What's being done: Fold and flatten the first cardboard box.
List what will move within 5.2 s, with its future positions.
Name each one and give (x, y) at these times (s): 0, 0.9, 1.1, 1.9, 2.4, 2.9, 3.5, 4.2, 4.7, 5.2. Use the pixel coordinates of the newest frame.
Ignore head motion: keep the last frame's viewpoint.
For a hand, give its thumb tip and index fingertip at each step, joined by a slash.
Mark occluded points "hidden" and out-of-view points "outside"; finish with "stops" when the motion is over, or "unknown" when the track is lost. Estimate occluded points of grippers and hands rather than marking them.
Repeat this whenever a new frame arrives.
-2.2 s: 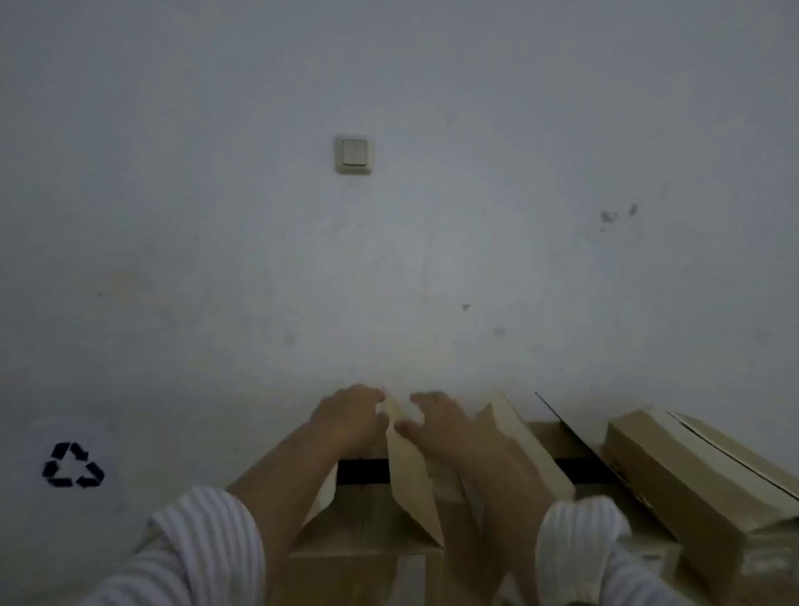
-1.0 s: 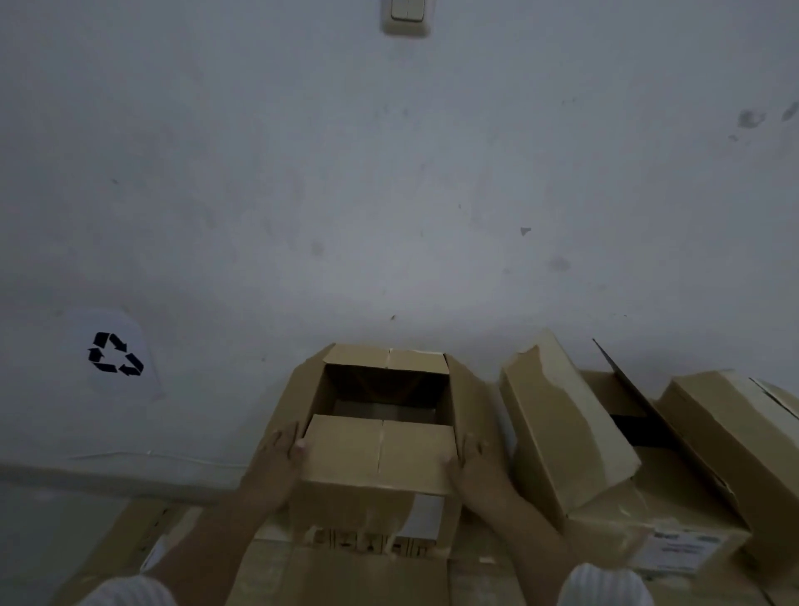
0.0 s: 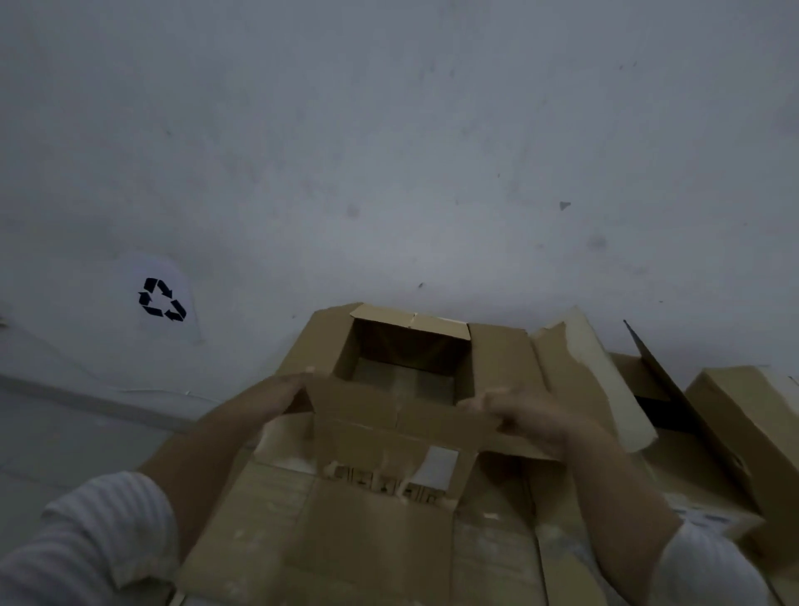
brown cardboard box: (402, 402) (399, 401) (399, 390) (401, 401) (417, 408) (429, 433) (446, 442) (356, 441) (363, 441) (382, 416)
left hand: (316, 369)/(327, 389) (344, 368)/(336, 342) (347, 368)/(338, 341) (325, 397)/(291, 380) (300, 363)/(341, 383) (437, 347)/(445, 384) (438, 373)/(446, 360) (294, 431)/(307, 400) (328, 423)/(330, 393) (388, 372)/(380, 355)
right hand: (467, 405)/(457, 411) (437, 356)/(453, 319) (437, 336)/(451, 303) (488, 398)/(510, 405) (522, 380)/(514, 383) (451, 428)/(431, 431) (457, 406)/(451, 391) (331, 472)/(350, 454) (371, 447)/(385, 427) (394, 372)/(406, 357)

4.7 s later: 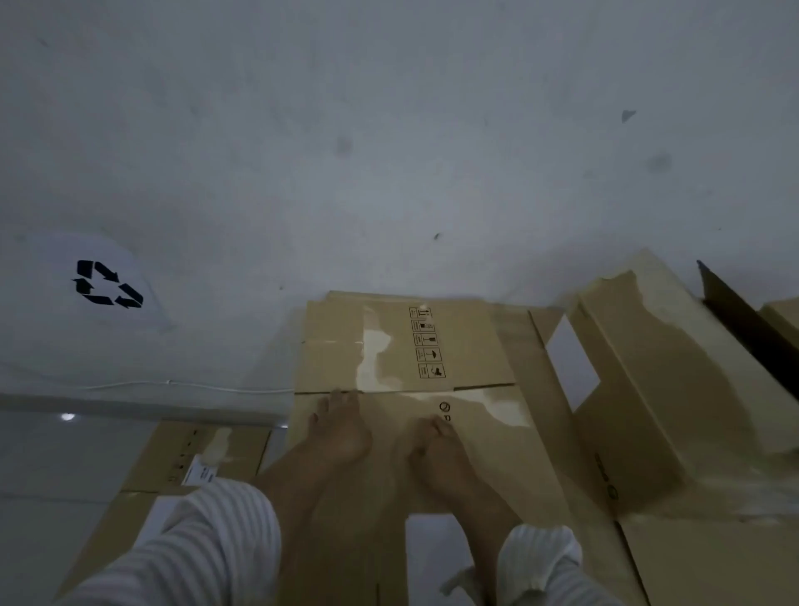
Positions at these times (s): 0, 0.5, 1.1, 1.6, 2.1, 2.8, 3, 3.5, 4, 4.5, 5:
brown cardboard box: (406, 444) (412, 409) (411, 410) (408, 444) (411, 445) (413, 447) (413, 444) (411, 450) (319, 472) (85, 454) (81, 489)
left hand: (358, 425)/(350, 386) (410, 346)/(395, 326) (401, 357)/(387, 335) (404, 460)/(385, 422) (401, 492)/(377, 450) (337, 454)/(292, 437) (331, 450)/(278, 464) (306, 444)/(265, 450) (186, 439)/(160, 445) outside outside
right hand: (414, 446)/(423, 416) (417, 345)/(426, 324) (416, 357)/(425, 336) (413, 463)/(423, 430) (439, 498)/(453, 458) (491, 452)/(503, 424) (505, 451)/(537, 426) (517, 437)/(519, 442) (441, 442)/(456, 447) (222, 446)/(243, 437) (157, 492)/(170, 475)

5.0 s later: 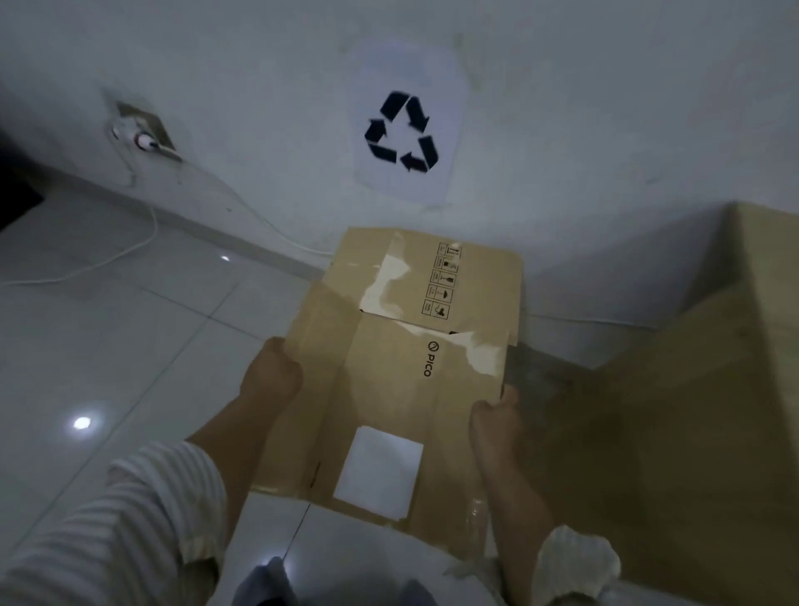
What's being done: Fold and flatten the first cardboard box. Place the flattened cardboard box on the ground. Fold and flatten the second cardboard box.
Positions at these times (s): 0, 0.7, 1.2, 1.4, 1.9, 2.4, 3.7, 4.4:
brown cardboard box: (397, 375) (375, 408) (374, 405) (374, 403) (390, 395) (390, 395) hidden hidden
left hand: (284, 364)/(290, 354) (314, 397)/(315, 388) (341, 415)/(334, 386) (350, 424)/(348, 393) (386, 394)/(384, 365) (594, 258)/(575, 203) unknown
right hand: (485, 410)/(491, 392) (424, 440)/(438, 418) (406, 439)/(423, 418) (383, 444)/(397, 418) (404, 394)/(415, 376) (643, 272)/(665, 225) unknown

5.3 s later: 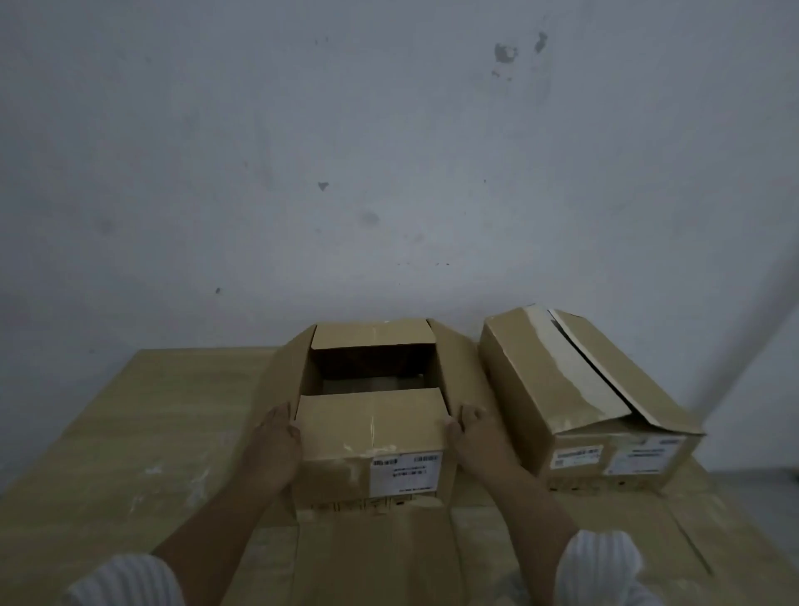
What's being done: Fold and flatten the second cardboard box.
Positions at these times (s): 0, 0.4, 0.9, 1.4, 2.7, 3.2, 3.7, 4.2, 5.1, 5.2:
brown cardboard box: (372, 412) (373, 410) (373, 413) (377, 425) (376, 415) (373, 419) (385, 424) (387, 437) (248, 468) (251, 466)
left hand: (291, 419)/(285, 402) (292, 418)/(285, 405) (272, 405)/(283, 413) (322, 429)/(290, 403) (238, 417)/(237, 432) (263, 385)/(290, 407) (345, 353)/(372, 375) (385, 388)/(393, 381) (117, 476)/(131, 448) (124, 471)/(118, 442)
right hand: (452, 415)/(463, 408) (434, 396)/(441, 376) (441, 387)/(439, 398) (414, 443)/(421, 411) (473, 379)/(491, 389) (477, 368)/(471, 373) (437, 426)/(425, 425) (402, 424)/(391, 415) (184, 496)/(208, 478) (199, 492)/(216, 476)

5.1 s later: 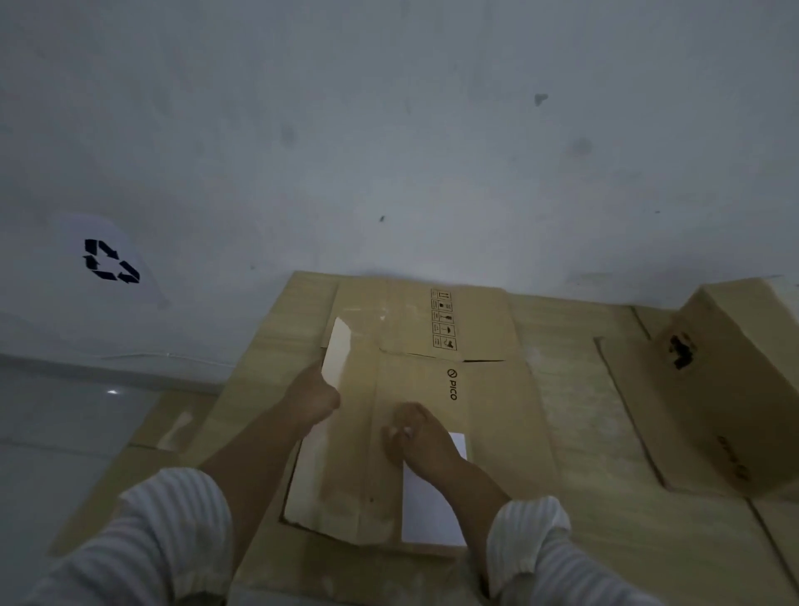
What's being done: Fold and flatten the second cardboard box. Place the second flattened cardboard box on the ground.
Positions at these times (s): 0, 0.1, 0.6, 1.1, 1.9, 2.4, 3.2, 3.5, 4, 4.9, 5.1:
brown cardboard box: (422, 406) (420, 402) (423, 383) (420, 379) (420, 391) (419, 397) (417, 400) (419, 420) (383, 432) outside outside
left hand: (334, 401)/(335, 374) (329, 394)/(315, 365) (416, 342)/(408, 322) (424, 319)/(418, 304) (412, 367)/(405, 343) (407, 423)/(399, 392) (338, 415)/(294, 403) (323, 416)/(290, 413) (272, 418)/(241, 424) outside outside
right hand: (391, 429)/(402, 414) (399, 427)/(405, 412) (434, 339)/(441, 322) (430, 318)/(440, 304) (427, 367)/(439, 348) (415, 425)/(430, 399) (496, 446)/(523, 433) (515, 458)/(547, 466) (497, 452)/(525, 460) (74, 437)/(133, 427) (64, 438)/(114, 428)

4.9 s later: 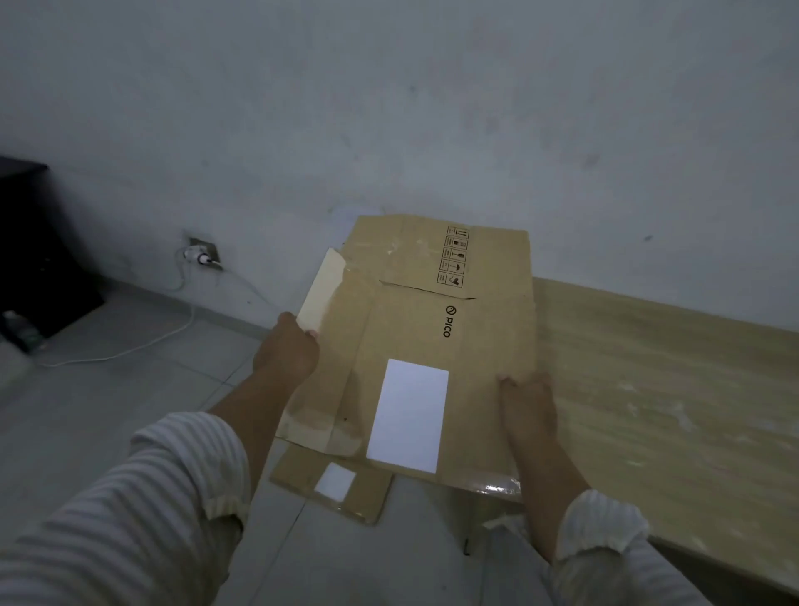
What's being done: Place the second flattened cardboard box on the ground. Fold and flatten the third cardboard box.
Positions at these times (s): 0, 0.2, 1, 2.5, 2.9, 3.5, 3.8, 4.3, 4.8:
brown cardboard box: (418, 344) (383, 351) (338, 417) (353, 438) (353, 438) (353, 438) hidden hidden hidden
left hand: (308, 327)/(295, 328) (283, 333)/(273, 331) (285, 404)/(285, 401) (341, 433)/(342, 415) (374, 347)/(375, 328) (511, 323)/(509, 292) (693, 344)/(683, 302) outside outside
right hand: (505, 373)/(529, 375) (455, 376)/(477, 376) (377, 438)/(391, 438) (355, 436)/(364, 424) (391, 344)/(401, 329) (540, 332)/(554, 306) (735, 366)/(746, 331) outside outside

